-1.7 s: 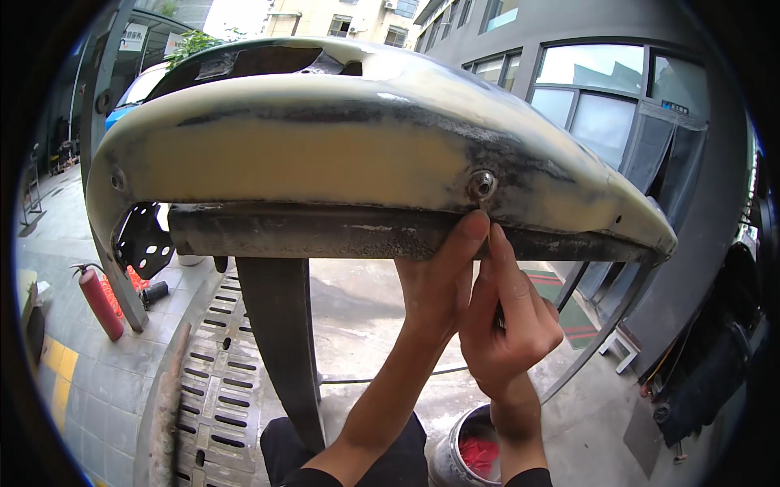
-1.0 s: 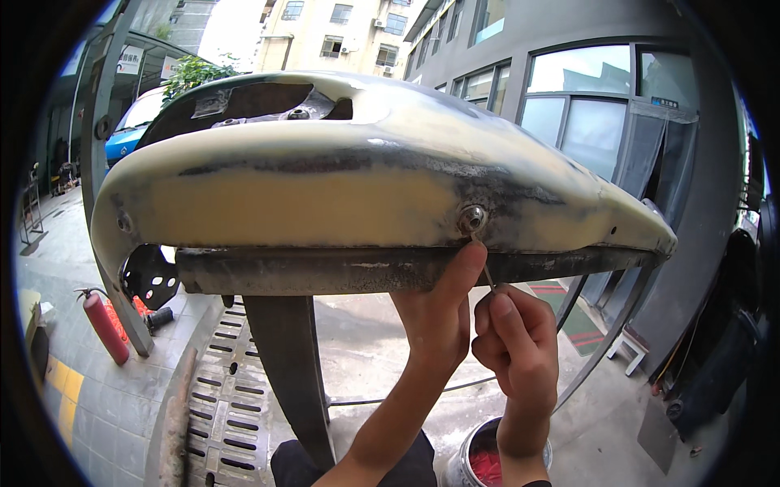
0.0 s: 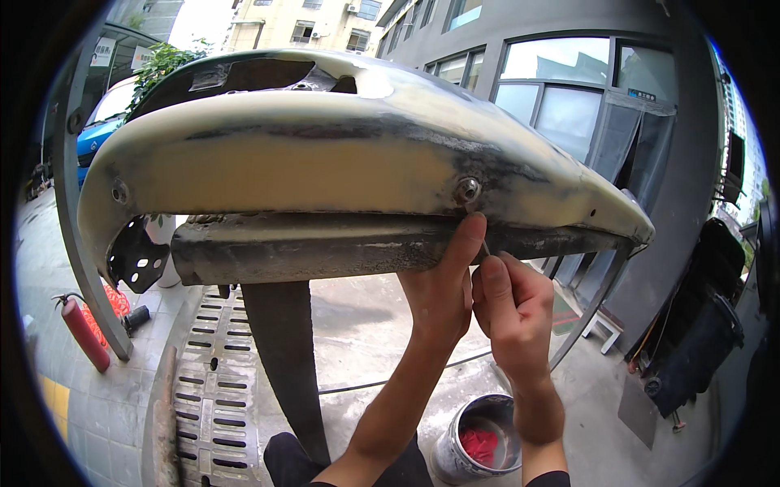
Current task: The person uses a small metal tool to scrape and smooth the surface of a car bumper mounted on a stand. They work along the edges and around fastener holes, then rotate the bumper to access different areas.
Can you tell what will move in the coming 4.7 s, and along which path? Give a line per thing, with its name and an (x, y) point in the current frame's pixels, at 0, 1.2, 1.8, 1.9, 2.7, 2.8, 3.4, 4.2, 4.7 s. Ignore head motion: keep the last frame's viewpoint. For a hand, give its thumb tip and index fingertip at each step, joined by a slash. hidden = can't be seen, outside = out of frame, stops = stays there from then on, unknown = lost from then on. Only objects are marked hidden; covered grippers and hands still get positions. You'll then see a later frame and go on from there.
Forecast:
left hand: (477, 224)/(451, 208) (465, 235)/(430, 198) (438, 224)/(440, 195) (439, 224)/(439, 195) (458, 228)/(431, 199) (454, 229)/(433, 202) (410, 226)/(429, 203) (460, 227)/(423, 192) (448, 226)/(428, 188)
right hand: (489, 259)/(485, 299) (493, 272)/(490, 317) (485, 263)/(478, 306) (481, 266)/(476, 302) (489, 265)/(492, 318) (490, 265)/(493, 319) (473, 264)/(477, 294) (503, 253)/(519, 302) (492, 260)/(498, 279)

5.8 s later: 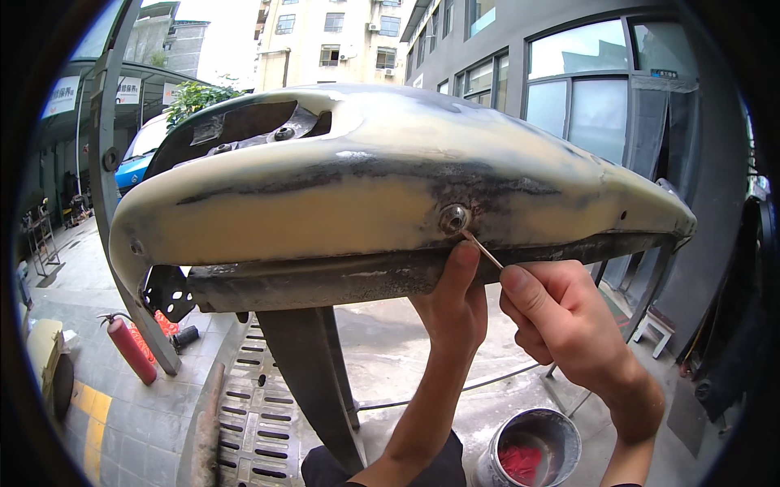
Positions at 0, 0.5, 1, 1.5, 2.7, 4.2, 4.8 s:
small metal scraping tool with dark handle: (495, 261) (501, 252) (500, 255) (506, 249) (507, 250) (506, 242) (502, 241)
left hand: (472, 247)/(431, 213) (460, 248)/(420, 202) (475, 240)/(428, 220) (478, 235)/(426, 218) (487, 238)/(455, 214) (477, 232)/(443, 214) (478, 225)/(435, 217)
right hand: (507, 269)/(529, 323) (509, 266)/(526, 283) (515, 267)/(526, 312) (516, 260)/(538, 280) (520, 263)/(532, 304) (520, 255)/(533, 286) (515, 258)/(546, 284)

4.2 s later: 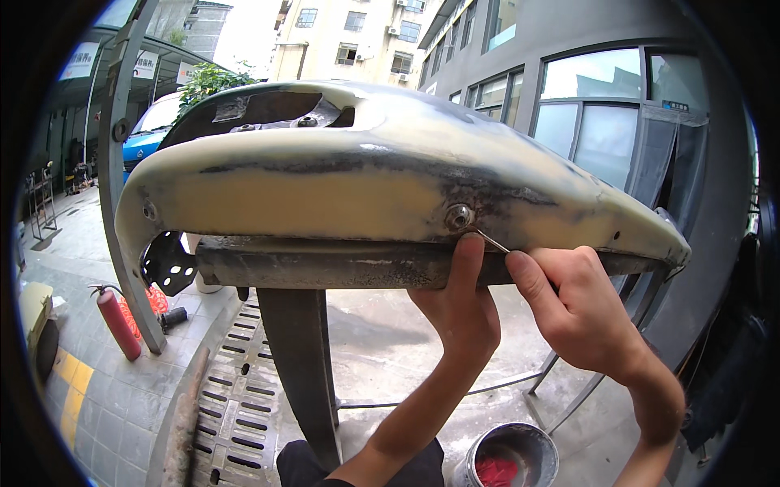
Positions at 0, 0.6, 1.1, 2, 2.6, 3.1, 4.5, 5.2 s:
small metal scraping tool with dark handle: (503, 248) (500, 247) (511, 238) (506, 242) (512, 239) (502, 238) (507, 243) (517, 241)
left hand: (476, 237)/(445, 217) (478, 230)/(437, 220) (480, 235)/(435, 216) (483, 236)/(444, 220) (478, 231)/(434, 208) (479, 228)/(435, 208) (351, 253)/(372, 200) (354, 250)/(373, 198)
right hand: (515, 261)/(525, 293) (510, 265)/(538, 292) (517, 253)/(541, 292) (514, 258)/(542, 298) (526, 252)/(547, 270) (536, 266)/(507, 229) (540, 261)/(519, 239) (538, 248)/(515, 234)

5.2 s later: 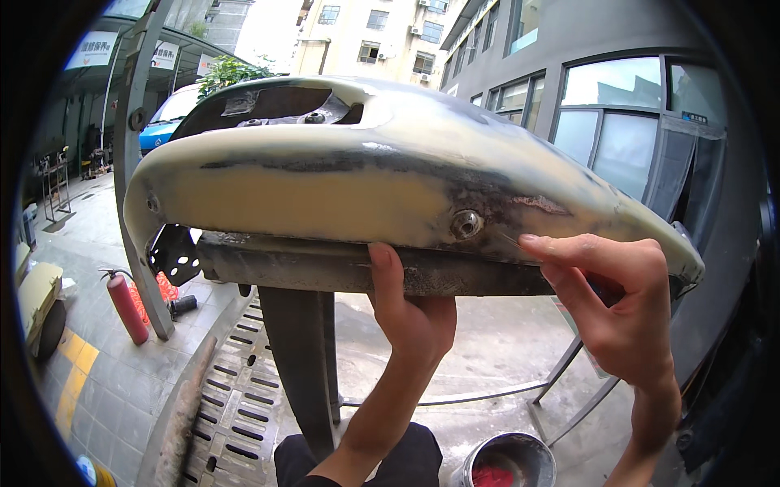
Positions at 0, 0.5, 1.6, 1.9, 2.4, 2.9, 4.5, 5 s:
small metal scraping tool with dark handle: (526, 250) (513, 251) (458, 273) (468, 269) (468, 267) (457, 267) (455, 267) (449, 277)
right hand: (548, 258)/(525, 242) (537, 266)/(517, 246) (450, 304)/(463, 270) (460, 292)/(475, 258) (457, 290)/(473, 253) (449, 301)/(465, 266) (445, 302)/(461, 268) (449, 310)/(459, 269)

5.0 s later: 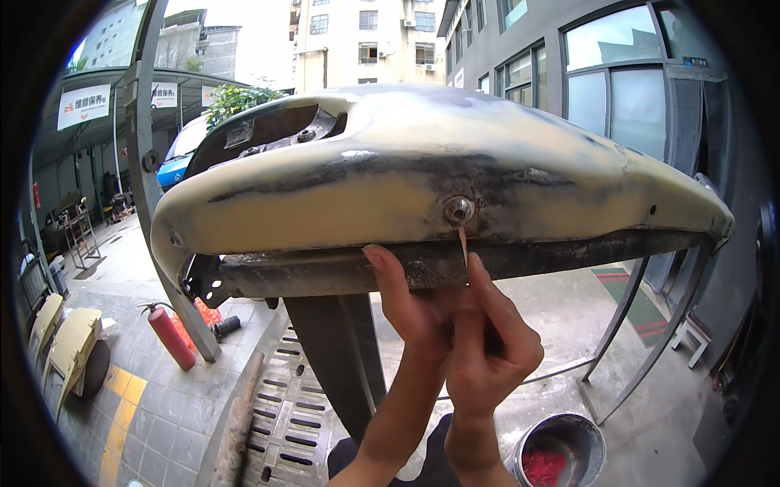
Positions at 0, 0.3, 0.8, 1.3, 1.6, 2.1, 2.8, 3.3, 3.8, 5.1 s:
right hand: (472, 299)/(475, 256) (468, 291)/(474, 254) (465, 290)/(474, 250) (469, 294)/(474, 257) (468, 296)/(472, 258) (464, 294)/(468, 260) (466, 298)/(474, 257) (462, 292)/(472, 247) (465, 291)/(458, 283) (467, 289)/(453, 295)

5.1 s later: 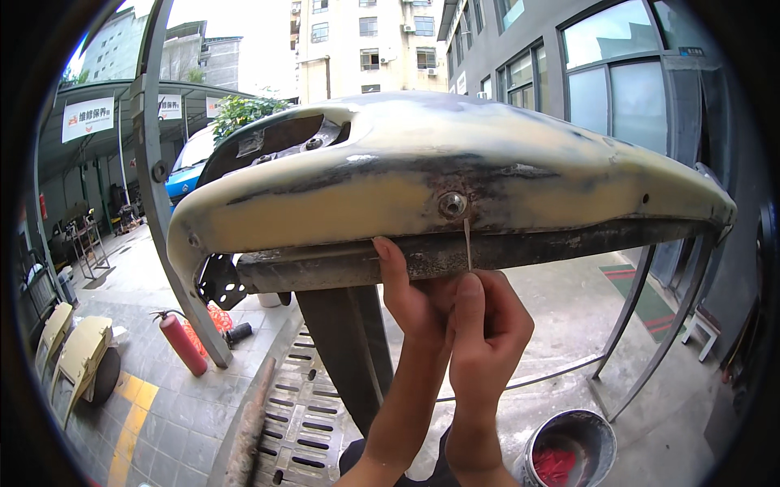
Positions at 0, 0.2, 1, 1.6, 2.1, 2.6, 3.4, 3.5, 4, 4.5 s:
small metal scraping tool with dark handle: (469, 262) (466, 262) (480, 262) (506, 246) (491, 251) (504, 245) (495, 248) (501, 245) (511, 295) (261, 469)
left hand: (360, 251)/(411, 207) (367, 241)/(414, 207) (383, 239)/(422, 198) (396, 239)/(414, 193) (383, 242)/(412, 192) (385, 242)/(413, 192) (385, 244)/(412, 192) (385, 244)/(413, 192) (374, 262)/(407, 211) (398, 431)/(414, 436)
right hand: (466, 279)/(453, 285) (462, 276)/(455, 276) (488, 274)/(475, 315) (511, 264)/(529, 301) (489, 267)/(507, 325) (510, 259)/(519, 291) (499, 258)/(518, 313) (503, 256)/(523, 294) (506, 304)/(523, 326) (251, 451)/outside

